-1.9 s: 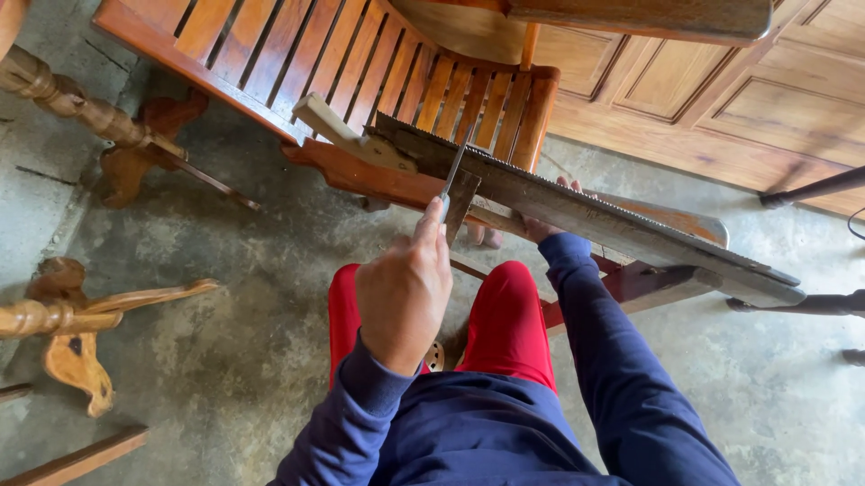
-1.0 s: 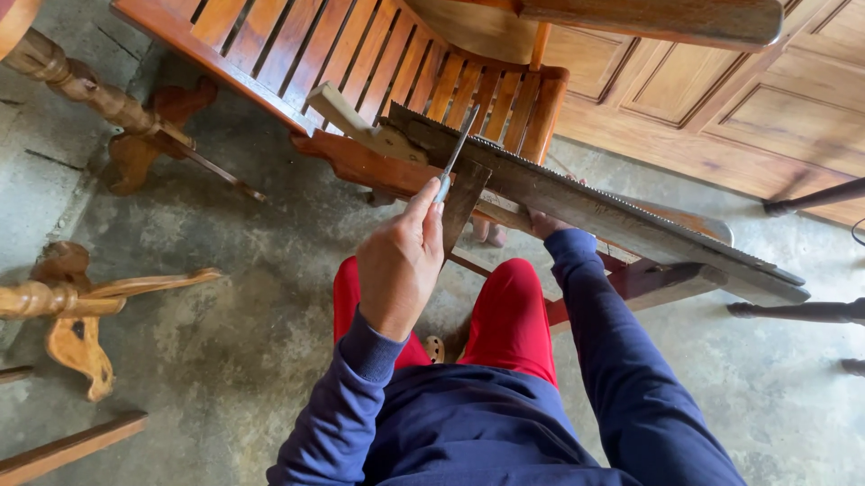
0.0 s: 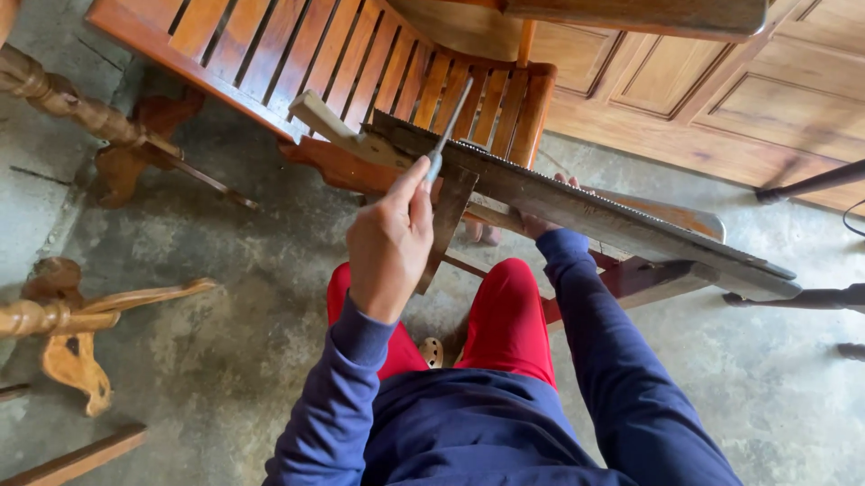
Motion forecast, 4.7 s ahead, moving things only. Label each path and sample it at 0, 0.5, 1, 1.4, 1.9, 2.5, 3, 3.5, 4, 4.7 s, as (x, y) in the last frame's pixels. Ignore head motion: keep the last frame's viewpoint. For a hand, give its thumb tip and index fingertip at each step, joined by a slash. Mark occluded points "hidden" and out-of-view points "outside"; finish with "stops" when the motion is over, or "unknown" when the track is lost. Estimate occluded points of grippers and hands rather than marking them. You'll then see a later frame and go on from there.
thin metal file with light blue handle: (445, 136) (441, 159) (454, 130) (438, 161) (434, 160) (433, 173) (416, 195) (433, 133) (427, 172) (450, 116)
left hand: (424, 184)/(423, 158) (426, 211)/(421, 186) (433, 173)/(433, 153) (418, 212)/(416, 189) (418, 213)/(416, 187) (416, 226)/(412, 195) (406, 247)/(399, 212) (420, 182)/(416, 157) (414, 217)/(410, 191) (440, 160)/(435, 133)
right hand: (519, 210)/(528, 191) (518, 207)/(526, 187) (520, 211)/(527, 193) (519, 210)/(526, 193) (513, 212)/(525, 191) (515, 213)/(520, 198) (514, 211)/(521, 195) (516, 213)/(520, 197) (514, 206)/(520, 190) (525, 210)/(530, 217)

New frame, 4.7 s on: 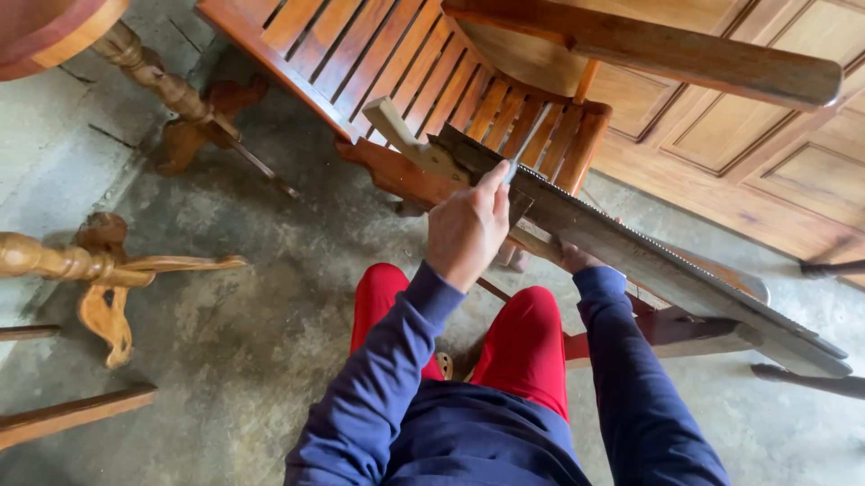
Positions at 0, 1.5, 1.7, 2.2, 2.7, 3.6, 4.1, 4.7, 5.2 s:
thin metal file with light blue handle: (522, 149) (493, 216) (492, 215) (518, 167) (500, 190) (503, 165) (495, 206) (499, 168) (496, 195)
left hand: (504, 188)/(504, 162) (474, 265)/(472, 233) (474, 265)/(472, 234) (502, 209)/(500, 180) (482, 234)/(481, 205) (484, 209)/(483, 185) (478, 254)/(474, 226) (477, 210)/(477, 188) (477, 236)/(477, 213)

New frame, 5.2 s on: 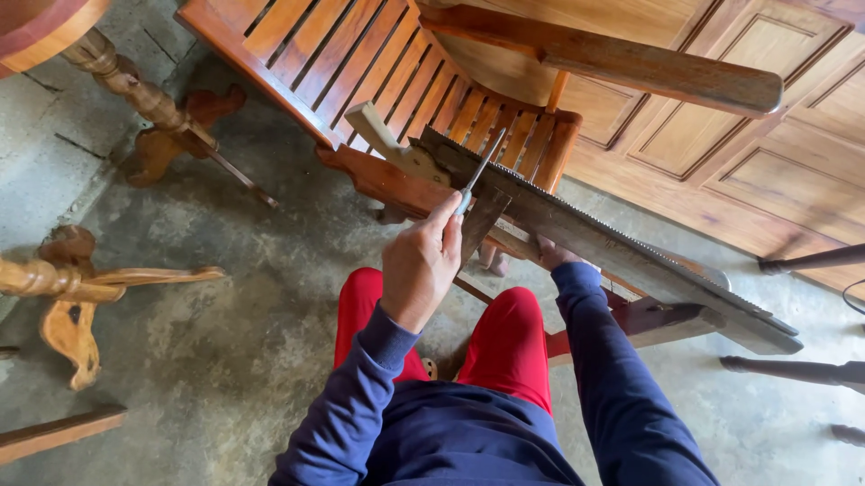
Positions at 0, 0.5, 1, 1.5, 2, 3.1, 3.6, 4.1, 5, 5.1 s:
thin metal file with light blue handle: (476, 175) (472, 185) (476, 184) (475, 194) (468, 187) (473, 195) (476, 191) (477, 192) (479, 166) (479, 173)
left hand: (458, 216)/(458, 194) (456, 238)/(453, 206) (460, 231)/(458, 204) (456, 252)/(457, 216) (447, 252)/(449, 214) (453, 263)/(453, 220) (465, 261)/(459, 218) (463, 257)/(461, 216) (463, 228)/(460, 190) (463, 234)/(462, 195)
right hand: (539, 237)/(544, 237) (540, 246)/(540, 241) (542, 237)/(546, 231) (537, 237)/(542, 225) (535, 238)/(554, 219) (545, 236)/(548, 232) (541, 238)/(545, 233) (542, 236)/(544, 244) (534, 237)/(541, 221) (536, 236)/(540, 223)

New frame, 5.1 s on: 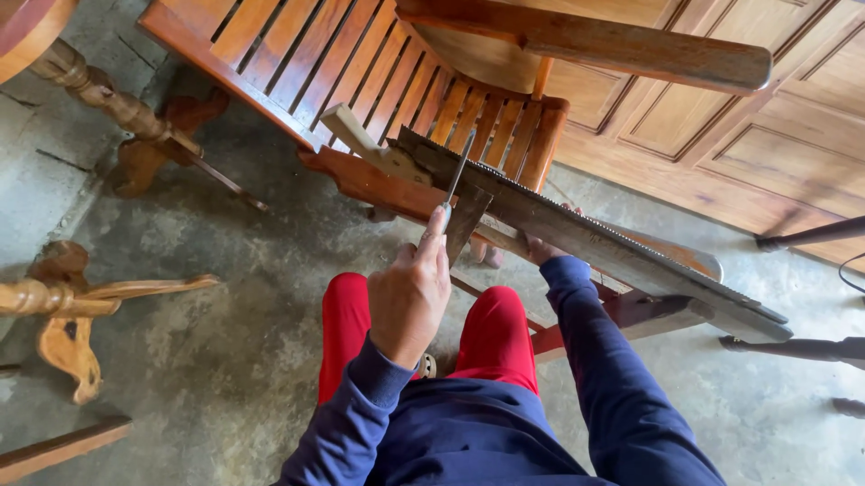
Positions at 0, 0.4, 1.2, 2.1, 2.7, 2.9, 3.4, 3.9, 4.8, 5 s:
thin metal file with light blue handle: (454, 182) (450, 192) (458, 180) (453, 191) (451, 176) (464, 148) (465, 153) (446, 186) (433, 197) (440, 194)
left hand: (443, 245)/(439, 205) (439, 257)/(436, 219) (444, 245)/(440, 206) (440, 253)/(437, 214) (441, 253)/(434, 203) (456, 207)/(450, 164) (449, 209)/(449, 174) (429, 241)/(426, 205) (421, 260)/(417, 221) (428, 257)/(422, 220)

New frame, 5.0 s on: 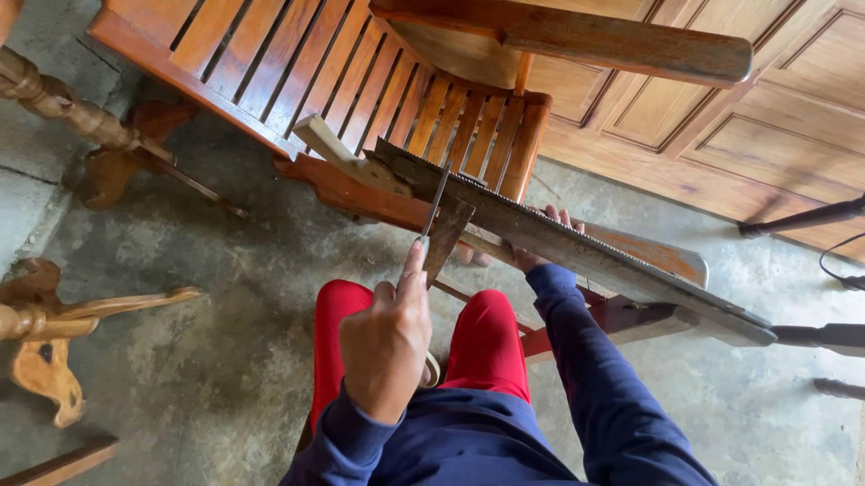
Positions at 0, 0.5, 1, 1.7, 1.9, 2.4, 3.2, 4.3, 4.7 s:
thin metal file with light blue handle: (432, 213) (444, 183) (436, 208) (443, 191) (441, 195) (444, 179) (437, 201) (442, 194) (436, 205)
left hand: (422, 280)/(414, 241) (435, 244)/(430, 206) (426, 281)/(422, 236) (432, 255)/(431, 219) (429, 258)/(428, 223) (434, 252)/(432, 207) (425, 262)/(424, 226) (430, 252)/(429, 216) (425, 268)/(422, 227)

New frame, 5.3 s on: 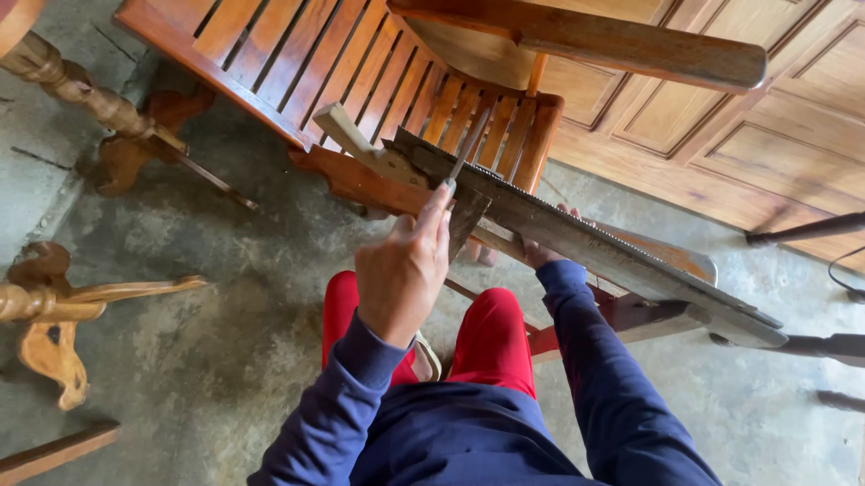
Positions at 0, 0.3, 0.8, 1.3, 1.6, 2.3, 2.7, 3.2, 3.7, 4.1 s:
thin metal file with light blue handle: (461, 161) (453, 179) (443, 196) (463, 150) (456, 177) (454, 180) (457, 142) (457, 169) (453, 179) (452, 148)
left hand: (446, 217)/(445, 181) (441, 236)/(439, 201) (429, 253)/(430, 216) (447, 197)/(447, 169) (442, 224)/(442, 195) (445, 232)/(443, 195) (443, 197)/(440, 164) (439, 219)/(440, 191) (442, 233)/(438, 199) (437, 193)/(434, 166)

